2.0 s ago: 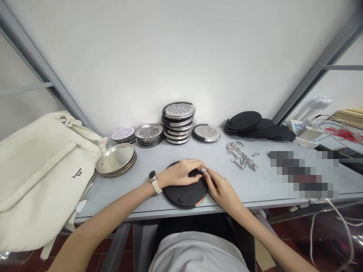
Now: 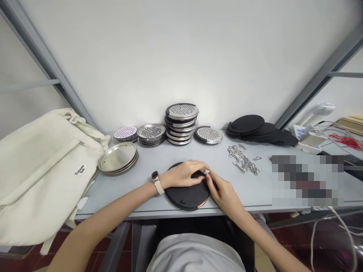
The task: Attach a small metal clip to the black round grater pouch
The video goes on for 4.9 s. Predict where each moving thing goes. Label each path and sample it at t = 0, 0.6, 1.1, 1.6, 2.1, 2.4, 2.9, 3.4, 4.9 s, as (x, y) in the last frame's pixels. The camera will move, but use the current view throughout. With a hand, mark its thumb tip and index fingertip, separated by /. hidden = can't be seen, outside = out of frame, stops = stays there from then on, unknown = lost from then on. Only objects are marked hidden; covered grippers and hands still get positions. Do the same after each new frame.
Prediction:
left hand: (204, 178)/(212, 173) (204, 178)/(212, 172) (201, 172)/(210, 170) (201, 177)/(207, 167) (200, 176)/(205, 173) (201, 177)/(206, 174) stops

